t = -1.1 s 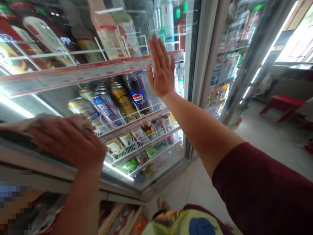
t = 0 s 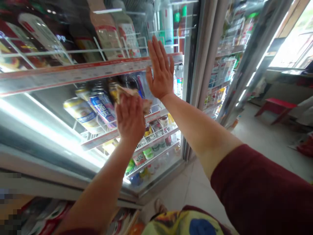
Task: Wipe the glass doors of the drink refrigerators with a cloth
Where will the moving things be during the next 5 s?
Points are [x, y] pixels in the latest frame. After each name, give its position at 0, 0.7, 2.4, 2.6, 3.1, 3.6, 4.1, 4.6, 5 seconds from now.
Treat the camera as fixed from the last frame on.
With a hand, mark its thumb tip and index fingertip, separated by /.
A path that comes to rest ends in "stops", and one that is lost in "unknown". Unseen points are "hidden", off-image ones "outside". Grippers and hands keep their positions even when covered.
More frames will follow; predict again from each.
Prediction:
beige wiping cloth: [132, 100] [73, 116] [74, 125] [73, 114] [117, 112] [133, 102] [125, 111] [116, 131] [64, 108]
left hand: [143, 115]/[140, 98] [103, 128]/[80, 111] [105, 137]/[89, 119] [101, 129]/[85, 108] [126, 124]/[123, 106] [140, 117]/[143, 102] [129, 121]/[129, 106] [121, 138]/[120, 125] [103, 122]/[81, 99]

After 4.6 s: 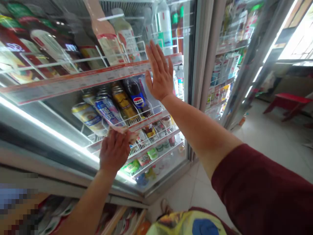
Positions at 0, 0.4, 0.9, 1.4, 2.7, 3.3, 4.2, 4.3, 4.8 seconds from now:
beige wiping cloth: [120, 133] [72, 115] [127, 98] [123, 95] [153, 85] [190, 91] [182, 76] [180, 84] [173, 100]
left hand: [125, 140]/[123, 128] [107, 125]/[87, 105] [144, 116]/[135, 96] [136, 123]/[124, 94] [101, 121]/[74, 91] [93, 120]/[73, 91] [96, 118]/[72, 93] [92, 118]/[64, 96] [116, 139]/[94, 132]
right hand: [148, 73]/[144, 50] [148, 73]/[143, 50] [147, 71]/[145, 50] [133, 94]/[124, 75] [136, 96]/[131, 79] [190, 77]/[193, 70] [172, 77]/[178, 54] [173, 86]/[175, 66] [163, 107]/[164, 90]

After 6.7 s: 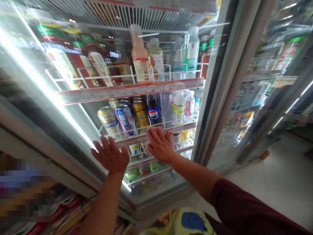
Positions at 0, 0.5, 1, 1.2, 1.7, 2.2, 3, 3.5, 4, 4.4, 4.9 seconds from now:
beige wiping cloth: [160, 137] [151, 142] [161, 140] [168, 136] [188, 131] [194, 125] [149, 136] [148, 137] [163, 130] [172, 129] [172, 107]
left hand: [125, 146]/[110, 136] [124, 146]/[108, 136] [125, 146]/[108, 137] [125, 146]/[108, 137] [123, 147]/[107, 137] [124, 147]/[108, 137] [129, 149]/[109, 137] [129, 149]/[109, 137] [127, 148]/[109, 136] [116, 144]/[104, 131] [91, 117]/[63, 94]
right hand: [149, 145]/[144, 135] [144, 148]/[136, 140] [153, 146]/[147, 136] [161, 141]/[156, 131] [184, 129]/[190, 118] [191, 124]/[199, 111] [131, 147]/[126, 144] [133, 147]/[130, 146] [151, 131]/[147, 124] [165, 133]/[156, 125] [166, 112]/[157, 101]

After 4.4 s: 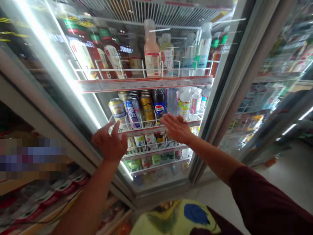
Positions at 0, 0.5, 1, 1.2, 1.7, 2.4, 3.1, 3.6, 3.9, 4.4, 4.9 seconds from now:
beige wiping cloth: [176, 124] [178, 102] [164, 101] [149, 120] [147, 124] [130, 105] [146, 97] [158, 111] [174, 106] [182, 112] [201, 97]
left hand: [124, 132]/[114, 120] [105, 105]/[82, 82] [105, 104]/[82, 82] [105, 103]/[82, 82] [104, 103]/[82, 82] [100, 104]/[82, 81] stops
right hand: [169, 127]/[161, 119] [172, 107]/[165, 96] [151, 108]/[151, 95] [142, 126]/[135, 112] [140, 132]/[128, 120] [122, 113]/[114, 94] [136, 109]/[131, 90] [151, 115]/[147, 98] [165, 111]/[166, 93] [174, 114]/[176, 98] [194, 101]/[209, 84]

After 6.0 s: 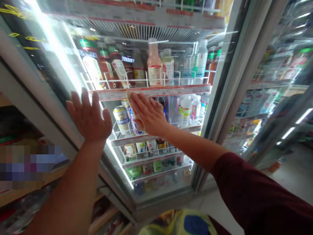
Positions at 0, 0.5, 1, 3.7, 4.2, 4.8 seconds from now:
beige wiping cloth: [143, 110] [127, 113] [118, 134] [100, 129] [104, 129] [129, 135]
left hand: [110, 112]/[93, 93] [134, 122]/[121, 104] [131, 134]/[114, 121] [109, 137]/[96, 123] [118, 140]/[110, 126] [141, 143]/[137, 131]
right hand: [135, 114]/[130, 97] [134, 121]/[123, 110] [182, 125]/[181, 114] stops

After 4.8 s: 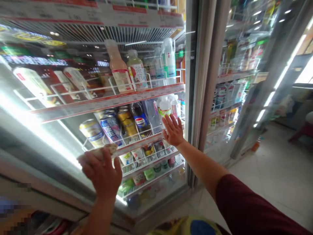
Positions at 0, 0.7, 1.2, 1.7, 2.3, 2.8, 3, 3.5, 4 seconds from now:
beige wiping cloth: [100, 155] [125, 142] [140, 138] [157, 136] [183, 115] [177, 118] [164, 139] [154, 139] [147, 142]
left hand: [120, 159]/[109, 148] [139, 149]/[134, 136] [151, 144]/[147, 132] [169, 151]/[163, 140] [109, 152]/[94, 143] [112, 154]/[102, 146] [113, 154]/[104, 145] stops
right hand: [163, 129]/[160, 119] [162, 129]/[160, 120] [164, 133]/[160, 123] [165, 142]/[159, 133] [185, 120]/[187, 112] [179, 122]/[177, 114] [168, 136]/[163, 134] [153, 138]/[150, 136] [149, 143]/[141, 142]

